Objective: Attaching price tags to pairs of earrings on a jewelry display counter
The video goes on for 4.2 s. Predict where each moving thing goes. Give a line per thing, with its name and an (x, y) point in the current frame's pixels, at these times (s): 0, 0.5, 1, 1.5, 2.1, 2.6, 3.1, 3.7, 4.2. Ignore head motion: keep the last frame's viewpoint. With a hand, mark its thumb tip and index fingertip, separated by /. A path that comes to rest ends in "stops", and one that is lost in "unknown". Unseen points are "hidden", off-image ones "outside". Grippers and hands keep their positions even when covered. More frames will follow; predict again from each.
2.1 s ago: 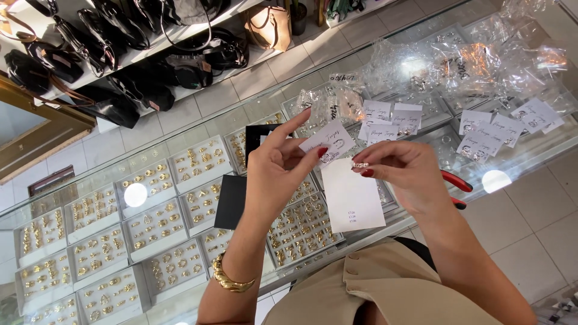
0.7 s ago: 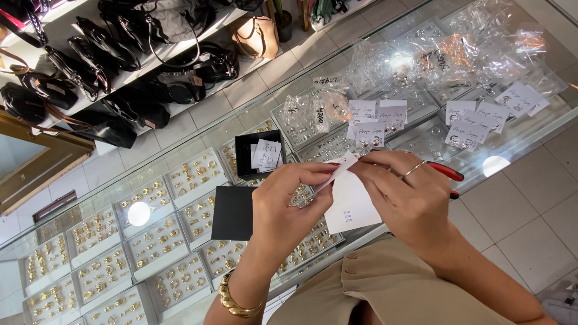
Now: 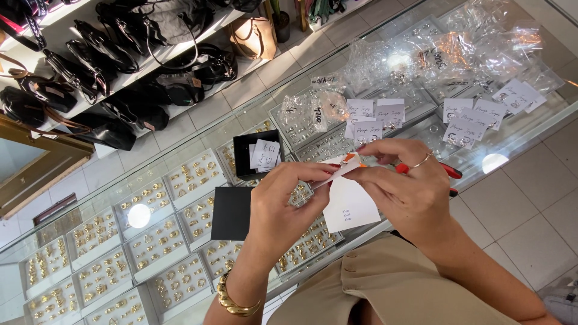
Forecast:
white earring display card: (336, 172) (343, 198) (345, 202) (343, 193) (336, 176) (333, 173) (336, 178) (328, 159) (327, 153)
silver hoop earring: (349, 158) (346, 181) (352, 186) (353, 186) (340, 180) (339, 179) (339, 182) (334, 170) (336, 163)
left hand: (325, 179)/(330, 177) (331, 195)/(332, 201) (337, 200)/(338, 204) (337, 196)/(336, 189) (319, 176)/(322, 165) (316, 177)/(324, 168) (316, 179)/(325, 170) (315, 162)/(311, 140) (327, 173)/(334, 158)
right hand: (358, 162)/(352, 174) (358, 185)/(373, 194) (365, 197)/(385, 201) (353, 200)/(381, 193) (351, 187)/(367, 156) (348, 188)/(359, 156) (345, 192)/(367, 157) (343, 175)/(366, 147) (343, 169)/(359, 144)

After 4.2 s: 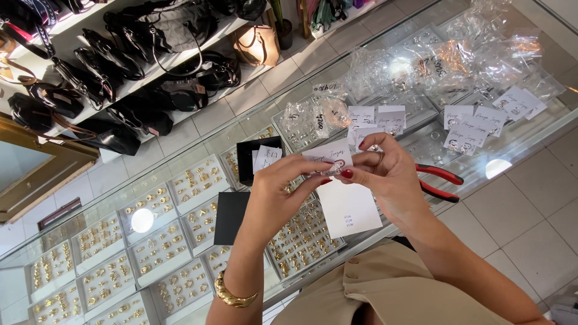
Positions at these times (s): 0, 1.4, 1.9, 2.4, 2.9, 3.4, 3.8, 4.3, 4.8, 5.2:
white earring display card: (329, 157) (437, 125) outside (494, 109) stops
white earring display card: hidden hidden hidden hidden (267, 157) (274, 147) (351, 186) (351, 188) (349, 188) (334, 182)
silver hoop earring: (338, 167) (381, 149) hidden hidden hidden hidden hidden hidden hidden hidden
left hand: (328, 177)/(336, 162) (337, 178)/(344, 155) (269, 157)/(276, 143) (264, 168)/(253, 157) (266, 171)/(259, 154) (272, 160)/(259, 149) (330, 217)/(343, 169) (333, 232)/(348, 170) (332, 237)/(347, 171) (328, 190)/(324, 156)
right hand: (345, 173)/(361, 149) (405, 139)/(415, 130) (543, 108)/(575, 109) (495, 98)/(502, 112) (347, 220)/(340, 210) (343, 219)/(338, 210) (347, 219)/(341, 206) (346, 218)/(345, 212) (346, 214)/(344, 210) (368, 202)/(367, 202)

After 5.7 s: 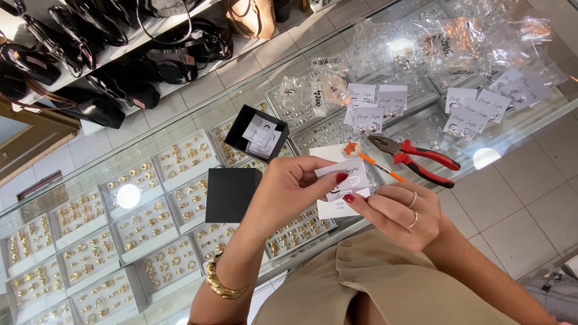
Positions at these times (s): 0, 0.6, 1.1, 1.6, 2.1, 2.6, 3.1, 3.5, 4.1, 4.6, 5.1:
white earring display card: (342, 179) (343, 182) (342, 182) (329, 171) (275, 133) (295, 139) (342, 134) (344, 139) (338, 130) (345, 136) (283, 117)
silver hoop earring: hidden hidden hidden hidden (286, 179) (302, 178) (340, 153) (339, 155) (337, 155) (343, 158) (276, 134)
left hand: (342, 178)/(346, 170) (343, 180)/(346, 173) (342, 182)/(345, 175) (323, 169)/(326, 163) (267, 133)/(270, 118) (294, 139)/(275, 137) (322, 157)/(321, 129) (329, 161)/(329, 138) (326, 158)/(322, 134) (330, 163)/(331, 143) (268, 132)/(260, 118)
right hand: (362, 193)/(351, 198) (371, 199)/(352, 199) (368, 193)/(349, 195) (351, 189)/(343, 193) (289, 179)/(289, 175) (305, 179)/(304, 174) (341, 153)/(346, 146) (339, 155)/(346, 149) (334, 163)/(341, 148) (341, 160)/(347, 152) (310, 173)/(310, 163)

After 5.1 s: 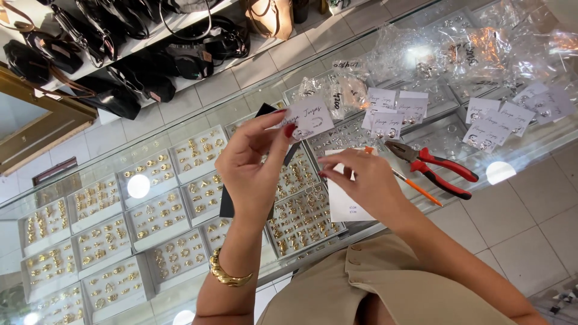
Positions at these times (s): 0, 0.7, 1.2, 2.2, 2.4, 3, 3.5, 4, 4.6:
white earring display card: (307, 117) (314, 113) (359, 153) (348, 151) (350, 152) (360, 171) (354, 179) (362, 173) (361, 166)
silver hoop earring: (321, 176) (312, 174) (323, 172) (353, 167) (353, 167) (361, 185) (361, 190) (364, 186) (375, 181)
left hand: (291, 130)/(284, 117) (293, 124)/(297, 108) (352, 170)/(358, 160) (354, 167)/(351, 166) (354, 165)/(350, 165) (355, 191)/(355, 188) (356, 196)/(351, 193) (363, 197)/(350, 176) (356, 186)/(354, 167)
right hand: (326, 174)/(327, 164) (318, 175)/(316, 171) (360, 170)/(379, 149) (362, 162)/(352, 166) (363, 162)/(353, 166) (370, 183)/(363, 181) (371, 188)/(365, 187) (377, 185)/(369, 186) (387, 179)/(377, 179)

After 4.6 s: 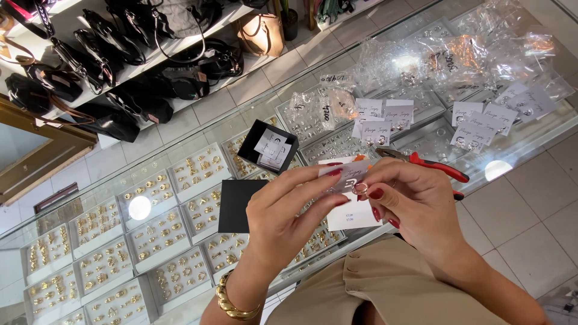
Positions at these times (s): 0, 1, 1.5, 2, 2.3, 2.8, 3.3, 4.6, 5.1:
white earring display card: (345, 176) (350, 187) stops
silver hoop earring: (360, 190) (376, 214) (364, 229) (366, 230) (367, 233) (362, 238) (357, 242) (355, 226) (352, 206)
left hand: (341, 195)/(336, 177) (376, 233)/(374, 208) (358, 230)/(353, 215) (353, 235)/(351, 221) (353, 233)/(356, 221) (354, 240)/(349, 231) (364, 257)/(346, 236) (355, 244)/(339, 224) (345, 209)/(348, 199)
right hand: (371, 187)/(362, 187) (394, 207)/(389, 206) (366, 230)/(367, 211) (375, 229)/(374, 221) (378, 227)/(379, 222) (373, 232)/(367, 226) (368, 229)/(361, 232) (365, 224)/(359, 220) (365, 214)/(362, 211)

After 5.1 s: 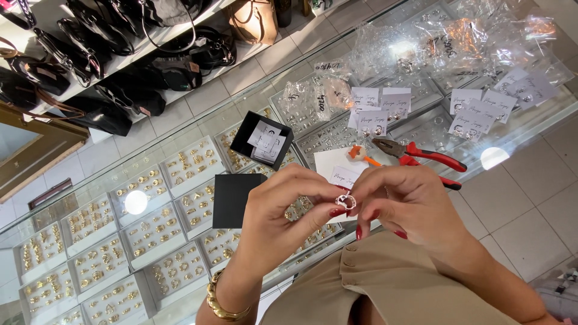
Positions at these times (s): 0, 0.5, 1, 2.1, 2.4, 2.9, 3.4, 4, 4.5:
white earring display card: (345, 177) (345, 177) (348, 187) (345, 174) (361, 178) (367, 199) (365, 211) stops
silver hoop earring: (346, 201) (389, 153) (382, 145) (359, 179) (360, 178) (360, 188) (362, 201) (363, 198) (362, 197)
left hand: (338, 205)/(341, 195) (348, 181)/(346, 165) (342, 198)/(339, 177) (337, 190)/(320, 199) (343, 194)/(336, 198) (333, 208)/(348, 204) (329, 224)/(350, 217) (340, 227)/(354, 218) (336, 224)/(354, 215)
right hand: (359, 209)/(356, 206) (392, 159)/(391, 150) (388, 151)/(388, 139) (366, 186)/(369, 186) (368, 189)/(363, 186) (377, 194)/(379, 202) (367, 219)/(407, 213) (372, 215)/(396, 215) (377, 208)/(395, 219)

